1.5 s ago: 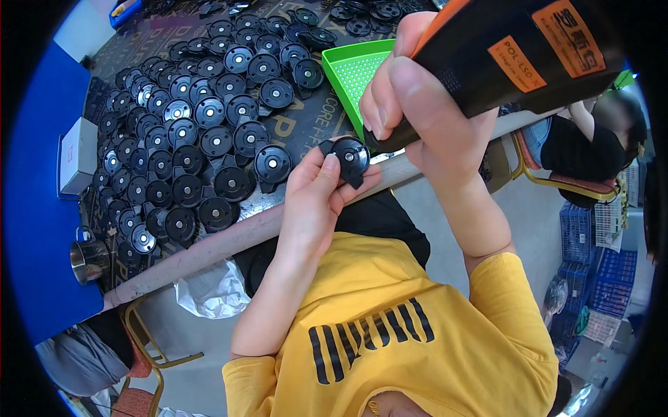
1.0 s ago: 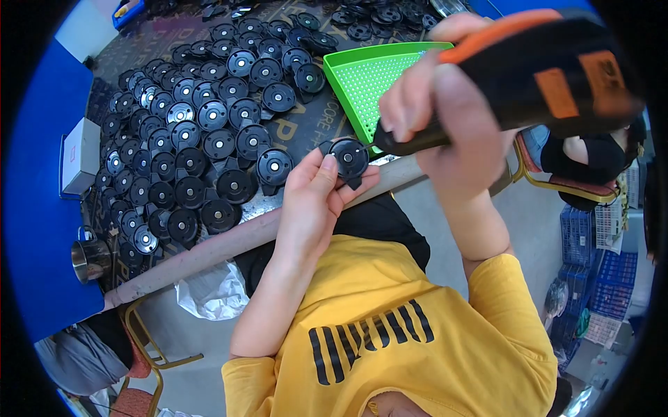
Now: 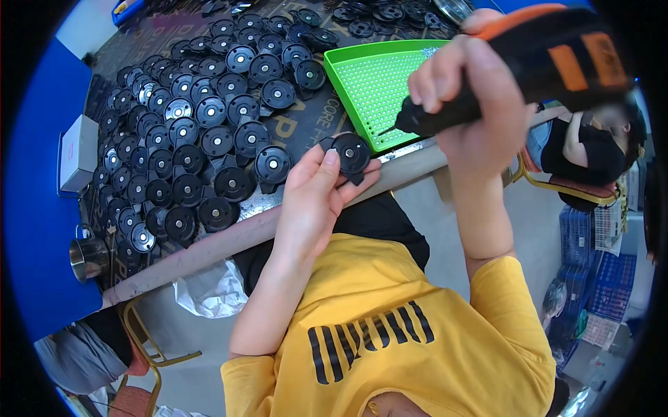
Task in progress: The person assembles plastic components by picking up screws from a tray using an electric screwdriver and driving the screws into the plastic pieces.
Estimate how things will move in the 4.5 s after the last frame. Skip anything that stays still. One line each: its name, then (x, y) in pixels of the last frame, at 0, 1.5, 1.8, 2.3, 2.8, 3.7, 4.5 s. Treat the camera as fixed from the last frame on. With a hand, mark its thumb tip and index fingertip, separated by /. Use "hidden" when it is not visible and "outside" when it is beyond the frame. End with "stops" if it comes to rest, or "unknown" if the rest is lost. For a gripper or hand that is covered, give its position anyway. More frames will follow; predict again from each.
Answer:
black and orange electric screwdriver: (522, 68) (562, 133) (506, 93) (533, 125) (517, 119) (572, 120) (461, 38)
round black plastic piece: (350, 154) (364, 195) hidden hidden hidden hidden hidden
round black plastic piece: (308, 18) (308, 18) (308, 18) (308, 18) (308, 18) (348, 160) (345, 161)
left hand: (332, 148)/(355, 143) (355, 194)/(373, 180) (238, 266)/(240, 254) (230, 273)/(227, 269) (302, 9)/outside (356, 160)/(355, 137) (347, 160)/(353, 146)
right hand: (485, 59)/(468, 17) (558, 149)/(517, 54) (455, 157)/(456, 86) (480, 132)/(495, 95) (460, 119)/(479, 97) (540, 112)/(537, 72) (389, 51)/(393, 57)

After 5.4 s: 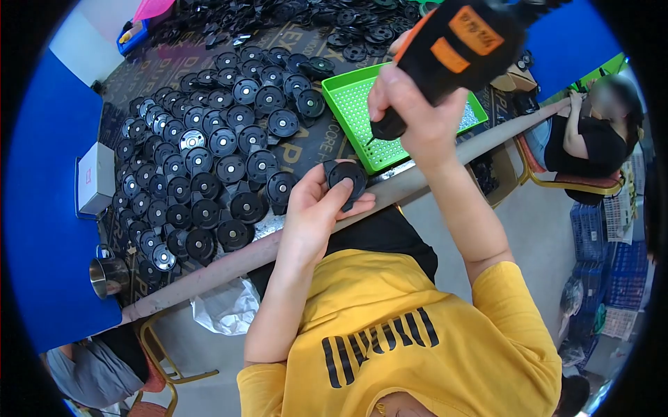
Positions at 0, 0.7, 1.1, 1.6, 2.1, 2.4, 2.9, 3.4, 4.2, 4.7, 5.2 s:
black and orange electric screwdriver: (449, 57) (464, 78) (448, 78) (445, 89) (449, 97) (464, 58) (435, 61) (454, 56) (463, 109) (463, 125) (501, 100)
right hand: (384, 73)/(393, 45) (376, 95)/(367, 52) (336, 116)/(349, 75) (327, 134)/(336, 89) (328, 136)/(337, 97) (401, 68)/(412, 42) (375, 75)/(383, 67) (393, 67)/(401, 39) (354, 144)/(362, 97) (349, 154)/(367, 127) (433, 92)/(447, 56)

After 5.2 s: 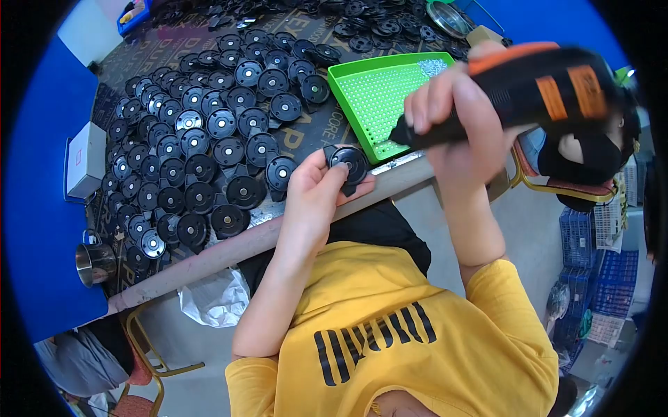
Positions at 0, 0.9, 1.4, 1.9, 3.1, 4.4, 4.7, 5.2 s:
black and orange electric screwdriver: (520, 96) (455, 54) (526, 109) (503, 104) (510, 104) (491, 104) stops
round black plastic piece: (328, 52) (328, 52) (328, 52) (328, 52) (328, 52) (335, 54) (342, 44) (374, 67)
left hand: (345, 165)/(355, 156) (349, 165)/(355, 156) (349, 166)/(358, 154) (350, 167)/(357, 158) (216, 268)/(203, 253) (320, 53)/(339, 45) (330, 50)/(343, 41) (338, 72)/(374, 61)
right hand: (457, 81)/(471, 49) (396, 59)/(402, 65) (462, 105)/(462, 60) (419, 109)/(430, 71) (461, 100)/(471, 76) (433, 105)/(447, 83) (431, 106)/(447, 82) (437, 106)/(452, 82)

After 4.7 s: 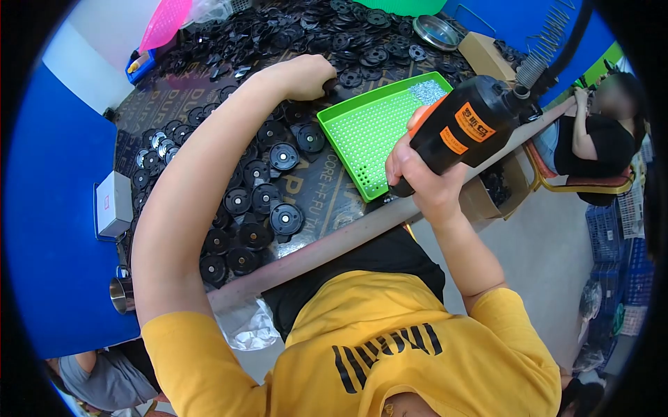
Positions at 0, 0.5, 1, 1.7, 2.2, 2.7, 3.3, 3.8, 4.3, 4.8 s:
black and orange electric screwdriver: (459, 130) (463, 132) (452, 150) (458, 168) (438, 99) (417, 102) (441, 127) (413, 136) (407, 140) (454, 123)
round black plastic piece: (328, 85) (330, 128) (367, 220) (369, 215) (347, 209) stops
left hand: (319, 92)/(331, 81) (307, 133)/(337, 118) (345, 222)/(375, 223) (374, 223)/(375, 197) (348, 212)/(352, 197) (350, 212)/(353, 197) (354, 212)/(355, 198) (354, 213)/(354, 201) (355, 215)/(355, 207) (351, 211)/(353, 201)
right hand: (401, 148)/(414, 120) (407, 147)/(420, 119) (390, 207)/(398, 173) (394, 201)/(408, 164) (465, 125)/(395, 84) (430, 113)/(372, 94) (523, 129)/(396, 66) (437, 149)/(349, 122) (378, 172)/(327, 154) (522, 159)/(410, 81)

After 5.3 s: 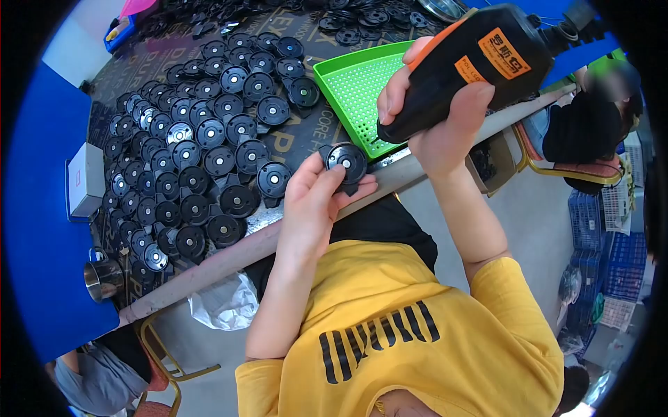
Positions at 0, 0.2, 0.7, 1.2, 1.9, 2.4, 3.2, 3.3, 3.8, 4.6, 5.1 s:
black and orange electric screwdriver: (468, 73) (466, 72) (477, 69) (520, 99) (500, 104) (512, 80) (452, 47) (451, 47) (510, 99) (489, 135) (503, 142)
right hand: (497, 99)/(403, 55) (494, 100)/(400, 54) (521, 98)/(412, 41) (596, 186)/(460, 51) (540, 137)/(413, 85) (566, 126)/(443, 31) (481, 59)/(400, 32) (479, 58)/(399, 33) (599, 173)/(462, 38) (511, 204)/(397, 107) (562, 234)/(411, 98)

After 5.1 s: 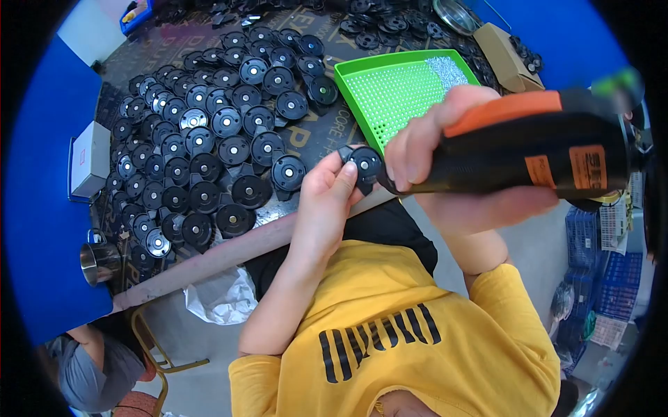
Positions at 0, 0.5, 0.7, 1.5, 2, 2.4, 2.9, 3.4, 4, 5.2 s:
black and orange electric screwdriver: (522, 148) (519, 125) (508, 125) (511, 137) (511, 97) (490, 83) (485, 81) (519, 122) (487, 106) (495, 113)
round black plastic piece: (288, 173) (288, 173) (288, 173) (294, 173) (331, 182) (344, 169) (337, 163) (340, 166) (341, 166) (336, 164)
left hand: (353, 163)/(370, 151) (234, 269)/(232, 259) (213, 265)/(208, 258) (294, 177)/(275, 160) (327, 186)/(323, 162) (346, 159)/(345, 150) (343, 161)/(342, 143) (346, 165)/(349, 150) (347, 167)/(348, 155) (343, 164)/(344, 153)
right hand: (569, 230)/(443, 103) (452, 124)/(476, 96) (442, 120)/(469, 96) (449, 129)/(473, 103) (443, 88)/(463, 60) (422, 81)/(437, 54) (416, 83)/(430, 57) (457, 117)/(472, 57) (393, 103)/(414, 55) (415, 111)/(440, 51)

